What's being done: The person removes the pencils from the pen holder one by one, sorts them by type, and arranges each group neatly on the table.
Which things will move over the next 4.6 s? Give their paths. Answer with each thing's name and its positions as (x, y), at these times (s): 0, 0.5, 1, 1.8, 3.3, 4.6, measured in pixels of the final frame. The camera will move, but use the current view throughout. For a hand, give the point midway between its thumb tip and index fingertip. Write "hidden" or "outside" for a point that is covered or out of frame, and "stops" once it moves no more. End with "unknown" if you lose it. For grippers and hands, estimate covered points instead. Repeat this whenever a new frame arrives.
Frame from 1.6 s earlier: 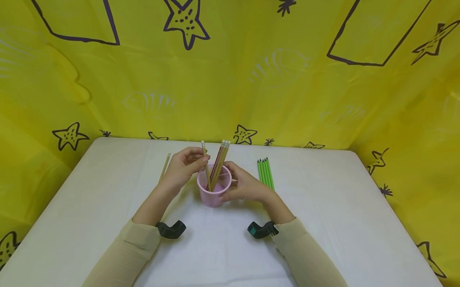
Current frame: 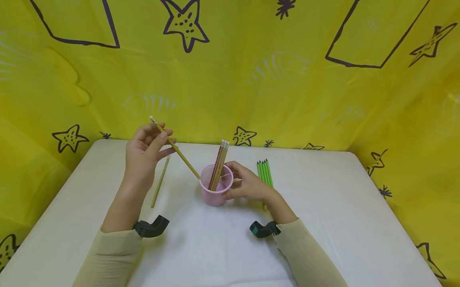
yellow pencil: (175, 147) (168, 146) (174, 152) (174, 162) (169, 181) (170, 174)
left hand: (169, 130) (162, 129) (170, 135) (176, 144) (174, 162) (173, 159)

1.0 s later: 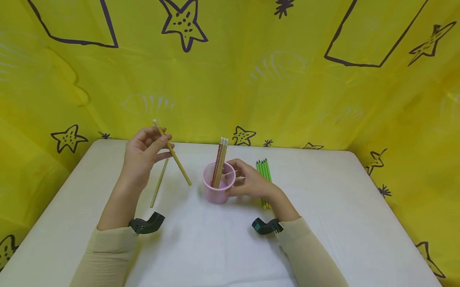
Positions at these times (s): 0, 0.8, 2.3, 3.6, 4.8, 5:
yellow pencil: (172, 152) (172, 162) (167, 181) (169, 175) stops
left hand: (168, 135) (175, 144) (173, 162) (172, 159) (210, 151) (213, 149)

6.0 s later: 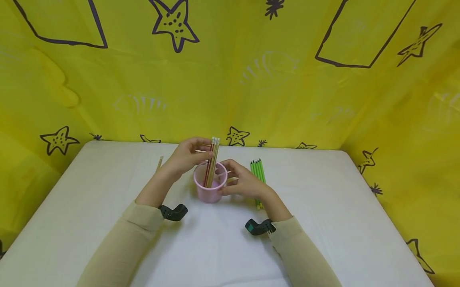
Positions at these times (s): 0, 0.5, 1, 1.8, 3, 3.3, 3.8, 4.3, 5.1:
red pencil: (209, 162) (208, 160) (204, 155) (190, 151) (166, 149) (159, 150) (152, 164) (146, 170) (141, 176)
left hand: (215, 150) (215, 153) (208, 145) (191, 138) (163, 133) (156, 135) (150, 146) (148, 151) (146, 157)

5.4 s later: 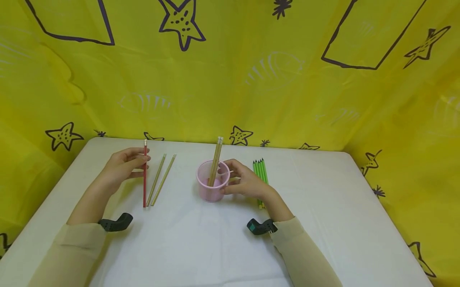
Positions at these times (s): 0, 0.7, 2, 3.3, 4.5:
red pencil: (145, 174) (146, 174) (155, 178) stops
left hand: (150, 154) (154, 156) (160, 156) (206, 147) (220, 148)

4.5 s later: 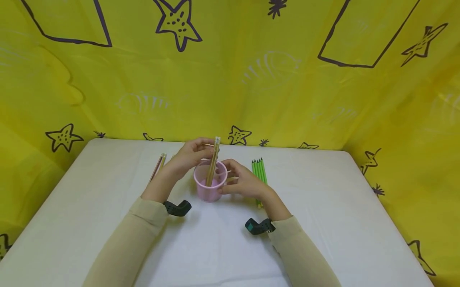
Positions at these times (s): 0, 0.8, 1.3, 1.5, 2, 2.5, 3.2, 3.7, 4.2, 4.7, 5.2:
yellow pencil: (212, 161) (206, 158) (201, 154) (202, 152) (198, 151) (189, 150) (173, 145) (166, 152) (156, 158) (150, 162) (141, 168)
left hand: (218, 148) (208, 143) (204, 137) (204, 136) (200, 134) (190, 132) (169, 126) (164, 131) (154, 137) (148, 142) (140, 146)

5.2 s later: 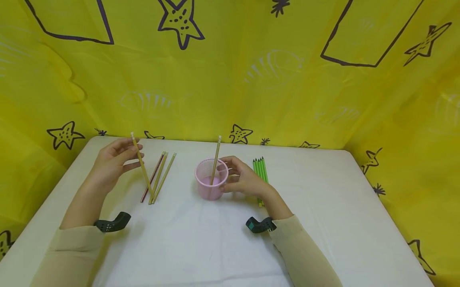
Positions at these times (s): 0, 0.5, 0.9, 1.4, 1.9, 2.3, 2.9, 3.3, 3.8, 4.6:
yellow pencil: (143, 166) (140, 169) (140, 168) (136, 169) (139, 172) (143, 172) (146, 174) (149, 180) stops
left hand: (142, 145) (139, 147) (137, 146) (136, 147) (143, 149) (150, 150) (154, 153) (153, 154) (159, 145) (191, 140)

